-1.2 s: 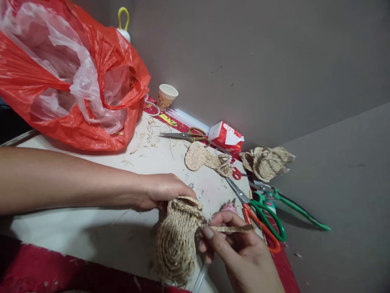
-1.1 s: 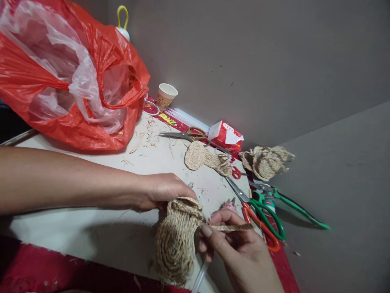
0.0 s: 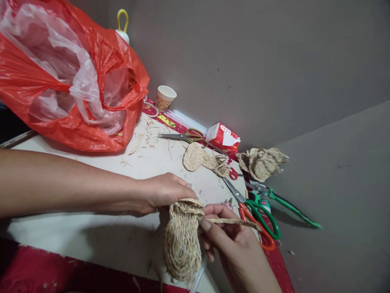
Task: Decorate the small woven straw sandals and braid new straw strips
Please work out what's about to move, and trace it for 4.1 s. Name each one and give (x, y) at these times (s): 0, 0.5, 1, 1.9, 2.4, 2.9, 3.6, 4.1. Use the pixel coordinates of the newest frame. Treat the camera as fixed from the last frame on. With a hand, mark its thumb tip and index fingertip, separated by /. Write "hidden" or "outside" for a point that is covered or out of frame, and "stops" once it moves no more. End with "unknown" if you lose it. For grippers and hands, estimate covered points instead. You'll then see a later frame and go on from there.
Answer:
small woven straw sandal: (183, 239) (183, 237) (183, 236) (186, 232) (187, 231) stops
braided straw strip: (230, 221) (231, 223) (225, 221) (235, 231) (235, 231) (226, 222) (230, 210) (234, 214)
left hand: (197, 206)/(193, 206) (202, 204)/(196, 206) (202, 205)/(196, 207) (202, 199)/(195, 201) (203, 196)/(195, 200) (201, 200)/(196, 203) (204, 198)/(197, 203) (205, 197)/(199, 202)
right hand: (199, 217)/(201, 216) (200, 216)/(199, 220) (198, 217)/(200, 225) (199, 218)/(195, 214) (205, 218)/(204, 217) (203, 218)/(206, 226) (199, 214)/(197, 220) (203, 216)/(207, 234)

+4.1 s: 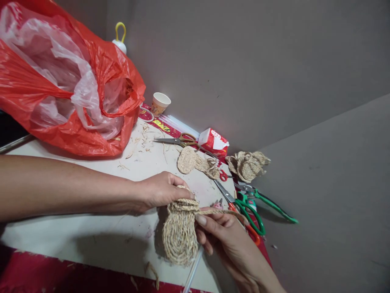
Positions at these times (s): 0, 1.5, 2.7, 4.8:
small woven straw sandal: (180, 228) (211, 204) (211, 213) (208, 210)
braided straw strip: (223, 212) (226, 231) (223, 204) (217, 212)
left hand: (198, 197)/(193, 202) (202, 235)/(206, 242) (204, 195)/(209, 195) (199, 197)/(208, 199)
right hand: (196, 215)/(200, 231) (217, 216)/(218, 217) (233, 220)/(228, 220) (222, 232)/(224, 224)

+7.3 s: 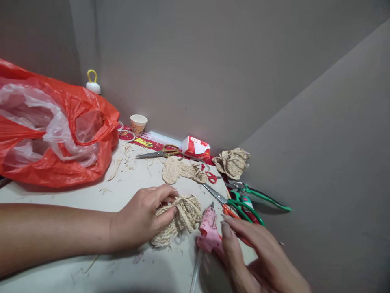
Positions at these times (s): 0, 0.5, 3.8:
small woven straw sandal: (178, 220) (180, 221) (172, 226)
braided straw strip: (182, 213) (184, 217) (204, 222)
left hand: (172, 209)/(178, 204) (171, 206)/(176, 207) (168, 220)/(172, 208)
right hand: (225, 231)/(224, 223) (212, 228)/(208, 215) unknown

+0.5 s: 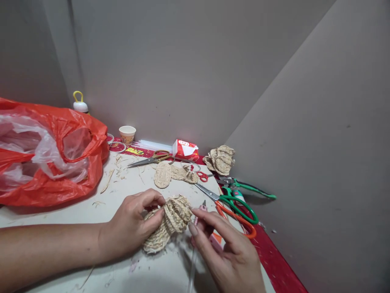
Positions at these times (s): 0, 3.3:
small woven straw sandal: (168, 223) (163, 229)
braided straw strip: (172, 218) (190, 220)
left hand: (159, 210)/(164, 209) (159, 223)/(162, 212)

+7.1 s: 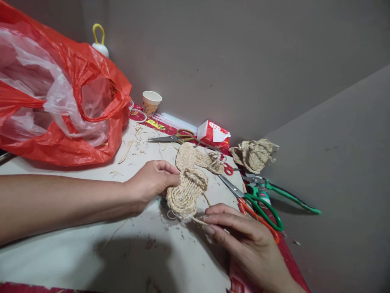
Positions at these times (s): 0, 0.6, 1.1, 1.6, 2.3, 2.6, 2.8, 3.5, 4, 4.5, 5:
small woven straw sandal: (186, 193) (188, 196) (188, 197) (192, 191) (191, 192) (194, 189) (193, 191) (197, 193) (198, 201) (224, 210) hidden
braided straw strip: (201, 220) (204, 189) (202, 188) (201, 187) (195, 189) (196, 184) (196, 181) (206, 187) (210, 193) (239, 207) hidden
left hand: (181, 183)/(179, 178) (184, 192)/(185, 180) (185, 198)/(189, 187) (184, 198)/(190, 194) (188, 195)/(190, 191) (189, 191)/(189, 190) (188, 185)/(189, 188) (198, 180)/(190, 174) (204, 187)/(195, 180) (216, 189)/(211, 180) unknown
right hand: (207, 226)/(203, 223) (206, 208)/(206, 206) (199, 201)/(199, 205) (199, 200)/(197, 206) (199, 197)/(197, 202) (201, 195)/(196, 200) (203, 195)/(197, 200) (216, 203)/(218, 199) (219, 204)/(214, 209) (252, 212)/(244, 207) unknown

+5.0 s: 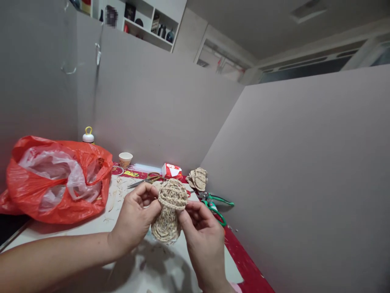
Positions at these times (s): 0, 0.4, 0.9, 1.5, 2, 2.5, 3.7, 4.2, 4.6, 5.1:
small woven straw sandal: (169, 210) (169, 216) (165, 215) (164, 214) (173, 214) (166, 225) (156, 230) (153, 228) stops
braided straw strip: (171, 206) (172, 209) (167, 208) (166, 209) (175, 205) (167, 215) (159, 218) (155, 216) stops
left hand: (163, 203)/(159, 199) (165, 206)/(159, 203) (162, 204)/(156, 202) (162, 207)/(156, 204) (162, 209)/(160, 195) (168, 216)/(165, 197) (160, 219)/(163, 214) (155, 217)/(157, 213) (153, 217)/(157, 205) (153, 215)/(154, 212)
right hand: (178, 208)/(179, 208) (178, 211)/(180, 215) (174, 212)/(174, 215) (170, 213)/(172, 212) (178, 207)/(180, 208) (166, 214)/(168, 215) (164, 223)/(162, 216) (169, 217)/(167, 214) (155, 217)/(153, 217) (156, 218)/(154, 218)

